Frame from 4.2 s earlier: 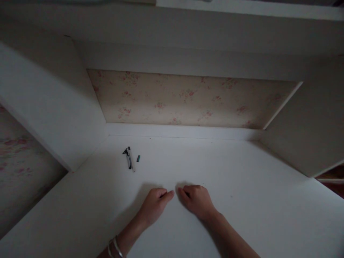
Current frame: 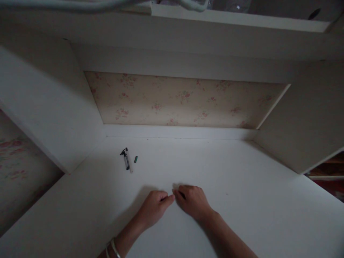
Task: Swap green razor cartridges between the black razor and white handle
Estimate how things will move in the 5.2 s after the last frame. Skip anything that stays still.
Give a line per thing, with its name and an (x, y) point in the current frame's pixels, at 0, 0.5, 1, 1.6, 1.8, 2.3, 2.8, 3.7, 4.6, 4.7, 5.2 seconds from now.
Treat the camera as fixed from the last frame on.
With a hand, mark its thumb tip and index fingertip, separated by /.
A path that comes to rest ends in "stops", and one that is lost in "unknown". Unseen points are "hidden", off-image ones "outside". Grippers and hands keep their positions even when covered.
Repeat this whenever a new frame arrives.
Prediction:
left hand: (174, 196)/(161, 205) (175, 196)/(162, 205) (175, 196)/(162, 205) (175, 197)/(163, 207) (175, 197)/(163, 206) (175, 197)/(163, 207) (175, 197)/(163, 206) (175, 197)/(163, 207) (173, 195)/(161, 204) (166, 187)/(155, 196) (127, 161)/(123, 168)

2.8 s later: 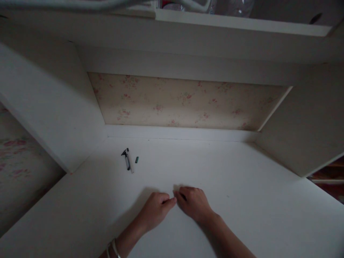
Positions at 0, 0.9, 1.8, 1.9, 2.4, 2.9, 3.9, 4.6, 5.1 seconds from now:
black and gray razor: (126, 160) (126, 160) (126, 160) (126, 160) (127, 160) (126, 158) (125, 158) (121, 158) (138, 156)
left hand: (176, 198)/(164, 208) (176, 199)/(164, 208) (173, 196)/(162, 205) (166, 188)/(156, 197) (128, 161)/(124, 168) (133, 160)/(127, 163) (126, 159)/(120, 165) (123, 161)/(119, 167) (138, 162)/(136, 165)

